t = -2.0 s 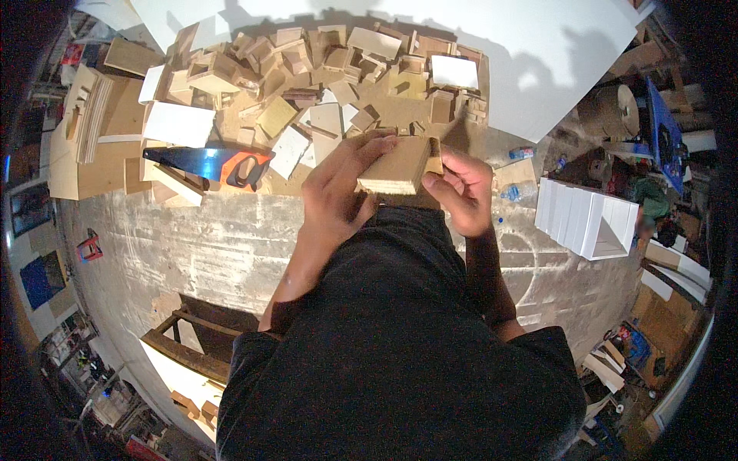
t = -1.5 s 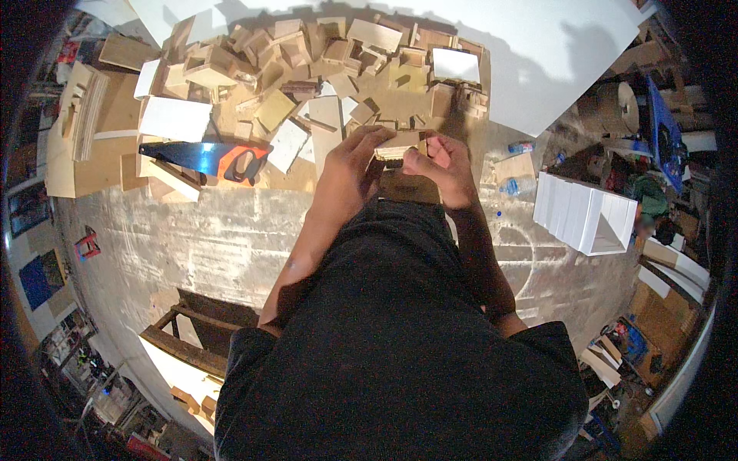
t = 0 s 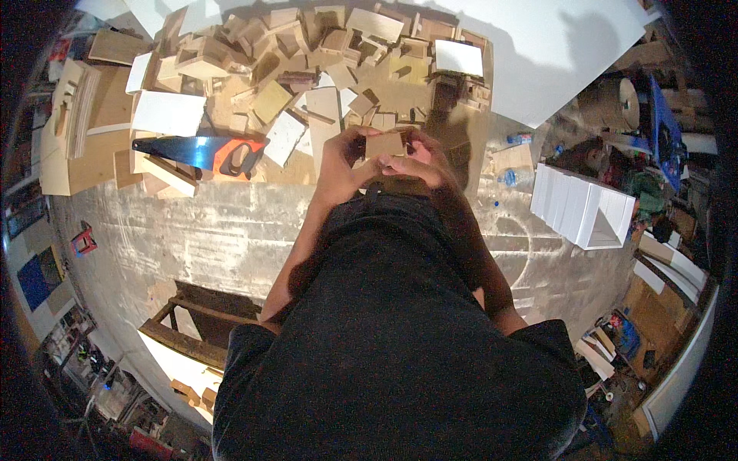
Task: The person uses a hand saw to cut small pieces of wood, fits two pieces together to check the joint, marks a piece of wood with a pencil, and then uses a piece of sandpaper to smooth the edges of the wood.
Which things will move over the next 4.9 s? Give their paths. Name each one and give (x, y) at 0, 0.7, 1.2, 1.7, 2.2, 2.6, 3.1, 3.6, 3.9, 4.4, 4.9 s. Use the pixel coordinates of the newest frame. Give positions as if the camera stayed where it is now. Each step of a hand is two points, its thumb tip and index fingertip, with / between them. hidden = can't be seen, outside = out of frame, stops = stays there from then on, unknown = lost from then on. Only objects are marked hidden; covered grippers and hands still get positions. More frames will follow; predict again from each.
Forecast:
small plywood block: (385, 146) (332, 154) (372, 176) (391, 177) (393, 175) (385, 174) stops
thin small wood strip: (407, 143) hidden hidden hidden hidden hidden hidden (395, 175) (396, 176) (402, 172) (396, 176)
left hand: (388, 160)/(380, 137) (327, 157)/(326, 148) (369, 180)/(368, 169) (391, 183)/(385, 170) (394, 181)/(386, 168) (385, 178)/(379, 168) (388, 175)/(378, 166) (385, 181)/(375, 177) (384, 180)/(375, 175) (376, 182)/(383, 166) (375, 183)/(386, 163)
right hand: (392, 159)/(390, 135) (337, 160)/(336, 155) (376, 182)/(377, 173) (394, 185)/(393, 170) (400, 178)/(399, 169) (397, 184)/(397, 167) (404, 179)/(403, 164) (400, 177)/(395, 167) (403, 177)/(395, 169) (400, 176)/(401, 172) (399, 173)/(401, 172)

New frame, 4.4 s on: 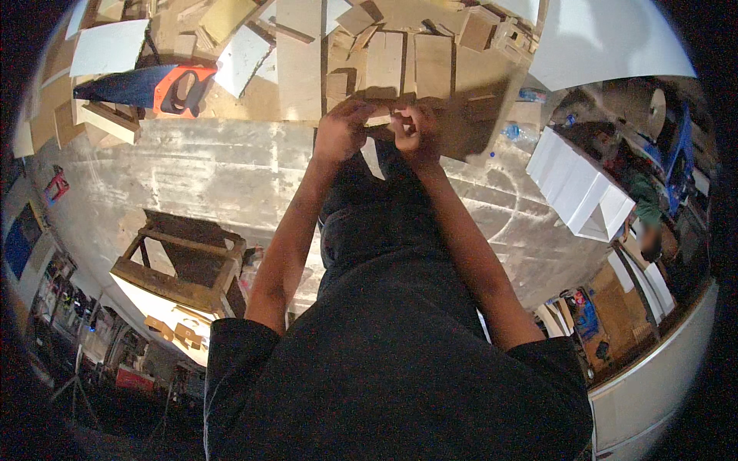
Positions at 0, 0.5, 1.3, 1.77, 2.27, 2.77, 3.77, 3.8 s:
left hand: (361, 123)/(374, 104) (360, 125)/(379, 102) (357, 123)/(371, 105) (358, 119)/(357, 110) (362, 120)/(360, 109) (363, 122)/(359, 110) (369, 128)/(374, 102) (370, 129)/(374, 103)

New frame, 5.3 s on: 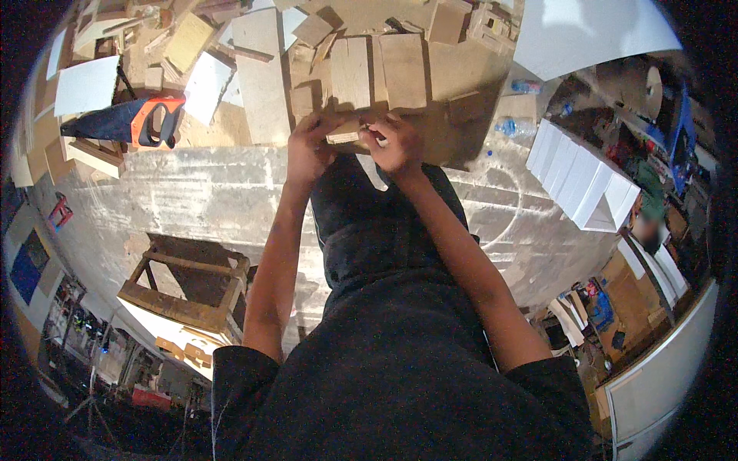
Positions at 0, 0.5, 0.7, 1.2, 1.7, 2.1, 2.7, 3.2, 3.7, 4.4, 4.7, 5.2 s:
small plywood block: (344, 133) (348, 132) (350, 127) (363, 129) (369, 115) (364, 127) (345, 126) stops
black pencil: hidden hidden hidden (123, 87) (125, 88) (127, 64) (417, 119) (383, 133) (390, 135) (415, 134) (428, 125) (400, 131)
left hand: (332, 142)/(344, 116) (342, 141)/(347, 116) (341, 139)/(349, 117) (351, 142)/(356, 118) (357, 140)/(356, 117) (355, 143)/(357, 119) (350, 141)/(345, 112) (333, 135)/(341, 111) (344, 137)/(344, 113) (344, 137)/(342, 112) (349, 137)/(349, 113) (336, 136)/(346, 111)
right hand: (360, 134)/(370, 129) (371, 134)/(374, 125) (372, 108)/(373, 96) (140, 80)/(130, 87) (129, 92)/(129, 88) (127, 84)/(121, 82) (420, 94)/(393, 106) (369, 134)/(376, 126) (373, 129)/(378, 126) (406, 137)/(402, 118) (421, 108)/(407, 130) (375, 126)/(373, 121)

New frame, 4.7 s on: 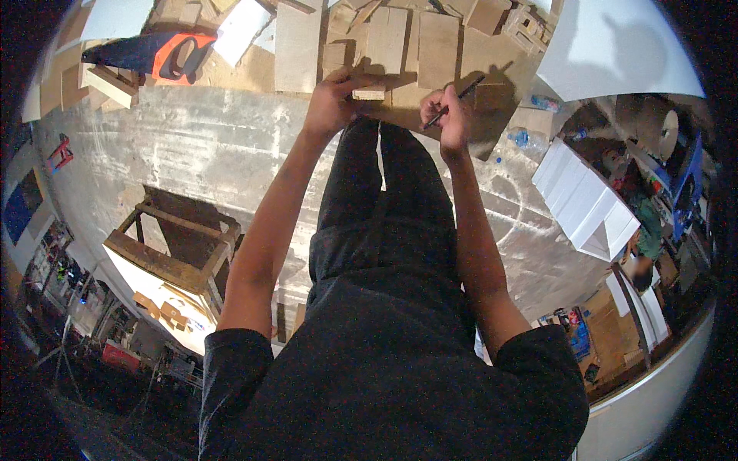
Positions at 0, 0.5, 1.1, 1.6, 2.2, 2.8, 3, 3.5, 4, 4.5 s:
small plywood block: (369, 91) (367, 92) (367, 93) (368, 93) (367, 92) (367, 92) (366, 93) (351, 88) (295, 132) (248, 101)
black pencil: (453, 101) (423, 106) (416, 109) (416, 111) (421, 112) (418, 114) (432, 117) (408, 114) (450, 146) (454, 138)
left hand: (371, 103)/(376, 79) (358, 101)/(374, 78) (373, 104)/(376, 78) (377, 103)/(378, 78) (368, 105)/(375, 80) (369, 102)/(374, 80) (361, 101)/(370, 80) (360, 99)/(361, 83) (307, 134)/(305, 133) (262, 100)/(269, 100)
right hand: (448, 86)/(431, 105) (399, 97)/(398, 93) (395, 95)/(399, 94) (395, 97)/(399, 97) (397, 96)/(401, 94) (394, 100)/(398, 101) (405, 100)/(406, 101) (380, 108)/(394, 100) (433, 135)/(440, 138) (436, 119)/(440, 116)

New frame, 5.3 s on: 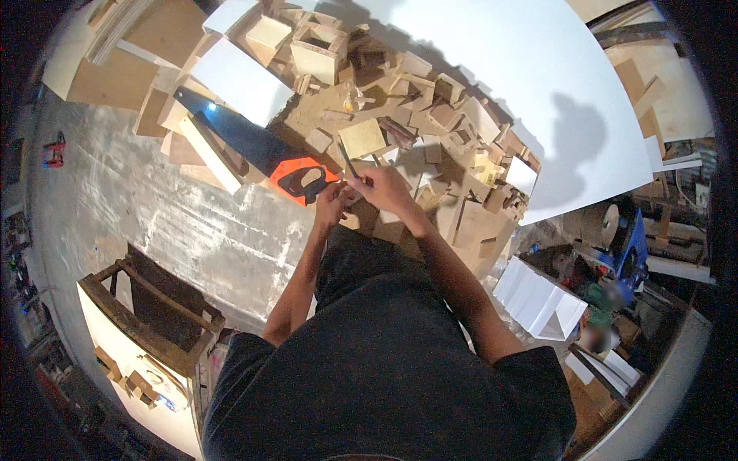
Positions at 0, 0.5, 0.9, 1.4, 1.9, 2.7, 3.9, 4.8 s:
small plywood block: (346, 194) (349, 199) (327, 143) (303, 113) (315, 140) stops
black pencil: (348, 161) hidden hidden hidden hidden (300, 144) stops
hand saw with orange handle: (256, 146) (256, 146) (256, 146) (256, 146) (257, 147) (243, 167) (473, 228) (631, 297)
left hand: (347, 186)/(347, 186) (346, 197)/(351, 199) (339, 145)/(323, 147) (316, 125)/(299, 119) (318, 198)/(306, 176) (283, 207)/(275, 189) (486, 351)/(496, 325) (453, 251)/(453, 232)
right hand: (352, 181)/(363, 183) (346, 163)/(355, 165) (425, 209)/(423, 214) (429, 257)/(426, 259) (409, 233)/(411, 233) (450, 233)/(446, 237) (523, 323)/(498, 314) (603, 340)/(608, 324)

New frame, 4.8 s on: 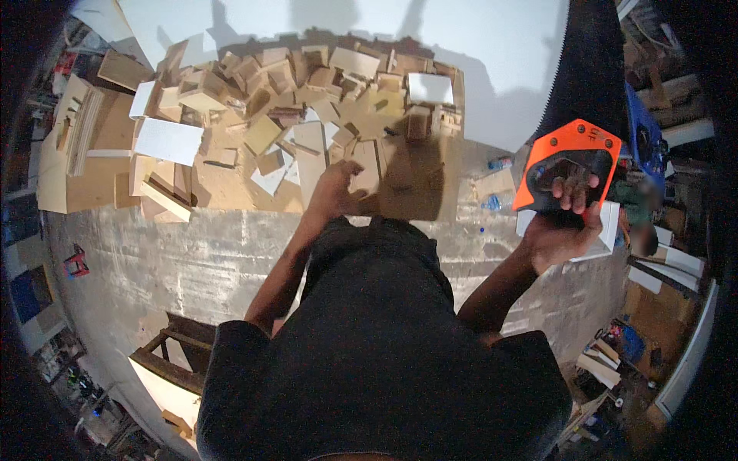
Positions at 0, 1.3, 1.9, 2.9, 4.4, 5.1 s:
hand saw with orange handle: (582, 109) (521, 223) (510, 198) (454, 169) (484, 178) (483, 176)
left hand: (368, 188)/(361, 170) (464, 219)/(469, 201) (447, 182)/(449, 163) (453, 156)/(451, 147) (445, 160)/(442, 147) (449, 159)/(445, 150)
right hand: (597, 208)/(594, 181) (537, 246)/(531, 245) (523, 210)/(522, 216) (451, 182)/(453, 182) (500, 178)/(498, 191) (493, 176)/(490, 187)

